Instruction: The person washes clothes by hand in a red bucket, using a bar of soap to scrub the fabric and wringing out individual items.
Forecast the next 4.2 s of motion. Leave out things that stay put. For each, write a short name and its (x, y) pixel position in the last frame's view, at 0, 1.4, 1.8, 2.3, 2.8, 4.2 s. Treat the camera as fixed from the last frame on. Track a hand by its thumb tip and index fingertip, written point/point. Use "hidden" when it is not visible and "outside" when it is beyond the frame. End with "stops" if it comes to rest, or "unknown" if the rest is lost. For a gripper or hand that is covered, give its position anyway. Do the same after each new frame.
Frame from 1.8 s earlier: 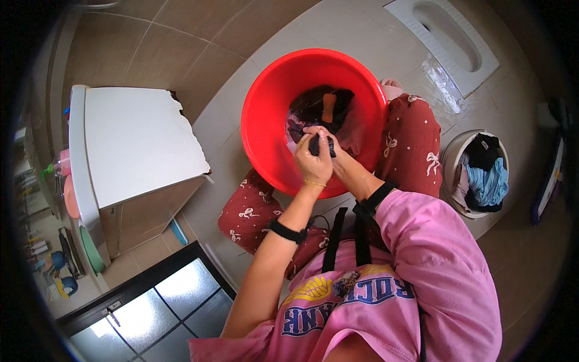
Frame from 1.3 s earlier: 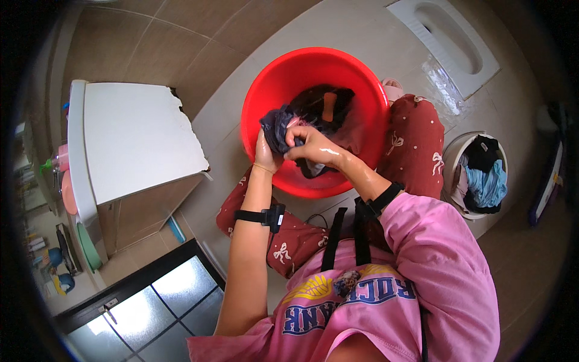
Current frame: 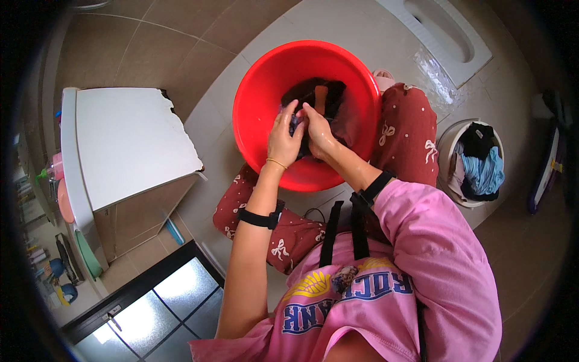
dark purple garment: (299, 124) (319, 169) (304, 135) (254, 95) (300, 137) (291, 126)
left hand: (289, 121)/(287, 104) (320, 160)/(315, 161) (302, 144)/(303, 140) (207, 83)/(207, 86) (302, 166)/(302, 157) (265, 94)/(285, 99)
right hand: (302, 107)/(293, 114) (329, 111)/(329, 107) (302, 142)/(303, 112) (290, 131)/(287, 123) (300, 115)/(296, 117) (282, 133)/(285, 141)

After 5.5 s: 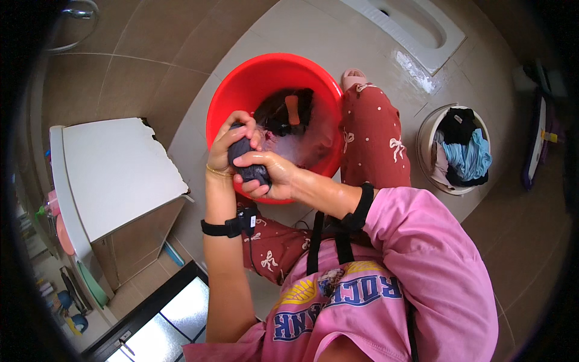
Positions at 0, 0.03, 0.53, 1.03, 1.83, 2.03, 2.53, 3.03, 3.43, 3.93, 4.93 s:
dark purple garment: (246, 154) (247, 153) (257, 130) (266, 109) (453, 170) stops
pale pink garment: hidden hidden hidden hidden hidden hidden hidden hidden (270, 158) (281, 160) (275, 140)
pink floral garment: hidden hidden hidden (267, 150) (255, 149) (253, 149) (269, 152) (283, 154) (255, 148) (247, 140) hidden
left hand: (233, 129)/(247, 114) (245, 127)/(256, 116) (280, 128)/(283, 127) (235, 134)/(232, 130) (250, 132)/(245, 128) (247, 136)/(240, 131) (274, 137)/(264, 128) (289, 155)/(285, 156) (252, 158)/(252, 161) (233, 141)/(226, 138) (268, 130)/(263, 135)
right hand: (240, 160)/(238, 170) (243, 162)/(243, 169) (262, 159)/(271, 159) (278, 133)/(291, 104) (455, 158)/(461, 150) (390, 104)/(387, 79) (273, 76)/(271, 74) (272, 69)/(269, 67) (268, 94)/(265, 92) (263, 139)/(271, 127) (272, 131)/(270, 139)

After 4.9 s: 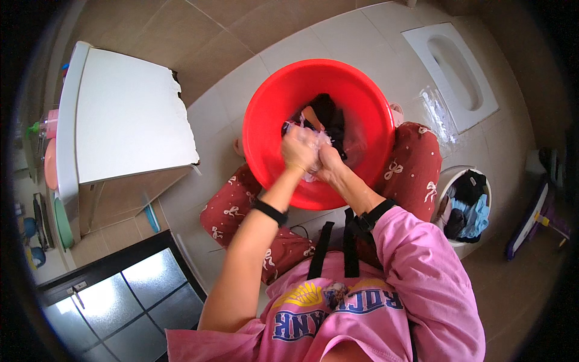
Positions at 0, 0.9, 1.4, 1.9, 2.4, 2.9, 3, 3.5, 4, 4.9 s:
pale pink garment: (314, 145) (306, 140) (284, 138) (283, 145) (281, 138) (288, 138) (301, 150) (320, 137) (287, 143) (287, 116)
left hand: (312, 133)/(305, 135) (263, 133)/(267, 138) (208, 126)/(218, 115) (267, 140)/(271, 111) (244, 135)/(231, 110) (231, 121)/(238, 115) (252, 125)/(262, 122) (284, 146)/(293, 138) (223, 136)/(243, 125) (254, 132)/(237, 118)
right hand: (313, 135)/(310, 142) (333, 127)/(332, 123) (337, 135)/(339, 131) (301, 163)/(297, 150) (318, 142)/(315, 132) (313, 143)/(313, 144) (319, 129)/(307, 134) (348, 97)/(333, 101) (340, 104)/(343, 104) (359, 105)/(352, 100)

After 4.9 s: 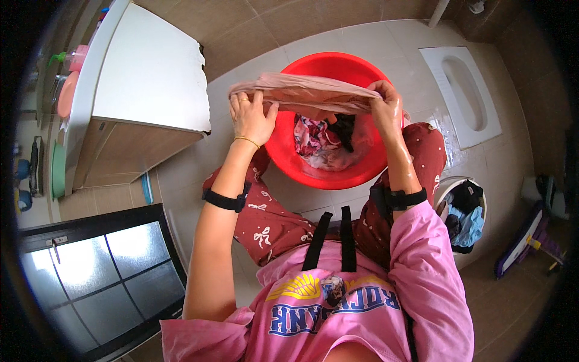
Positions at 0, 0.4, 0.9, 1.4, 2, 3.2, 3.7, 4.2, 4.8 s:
pale pink garment: (308, 95) (312, 113) (318, 120) (320, 136) (321, 138) (316, 119) (330, 108) (312, 130) (296, 125)
left hand: (273, 105)/(260, 90) (249, 103)/(252, 109) (296, 121)/(298, 127) (356, 127)/(353, 118) (306, 135)/(314, 123) (291, 106)/(287, 98) (316, 115)/(315, 115) (289, 105)/(290, 108) (273, 99)/(276, 98)
right hand: (373, 96)/(368, 91) (378, 97)/(370, 98) (347, 95)/(330, 97) (335, 116)/(331, 121) (329, 128)/(319, 108) (340, 102)/(323, 106) (339, 107)/(329, 91) (320, 128)/(323, 98) (325, 118)/(321, 110)

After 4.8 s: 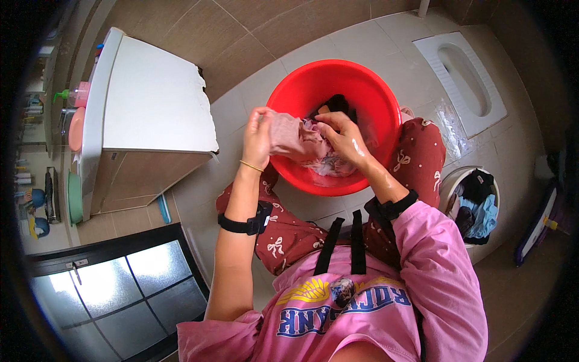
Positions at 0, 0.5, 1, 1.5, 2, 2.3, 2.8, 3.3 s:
pale pink garment: (294, 138) (311, 141) (307, 145) (305, 153) (277, 143) (283, 143) (318, 135) (325, 142)
orange soap bar: (324, 110) (324, 110) (324, 110) (324, 110) (332, 119) (335, 119) (290, 133) (293, 145)
left hand: (268, 116)/(272, 115) (292, 150)/(297, 148) (280, 121)/(287, 126) (281, 138)/(297, 137) (259, 141)/(270, 134) (269, 141)/(282, 137) (284, 137)/(301, 130) (286, 134)/(314, 131)
right hand: (322, 128)/(317, 120) (325, 143)/(309, 125) (324, 132)/(314, 134) (299, 128)/(297, 130) (335, 127)/(339, 119) (334, 123)/(340, 120) (290, 140)/(294, 127) (302, 140)/(307, 128)

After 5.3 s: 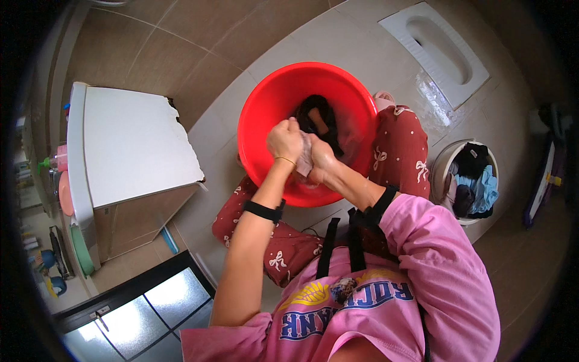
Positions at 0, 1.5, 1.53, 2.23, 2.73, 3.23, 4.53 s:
pale pink garment: (305, 154) (270, 124) (271, 124) (288, 142) (308, 141) (288, 154) (290, 160)
left hand: (304, 122)/(302, 131) (267, 124)/(274, 124) (283, 123)/(288, 125) (255, 118)/(269, 124) (336, 139)/(327, 138) (259, 128)/(266, 145) (261, 149)/(263, 149)
right hand: (306, 137)/(304, 141) (306, 117)/(303, 126) (311, 113)/(306, 120) (303, 123)/(295, 130) (322, 128)/(317, 132) (287, 129)/(281, 142) (306, 143)/(308, 140)

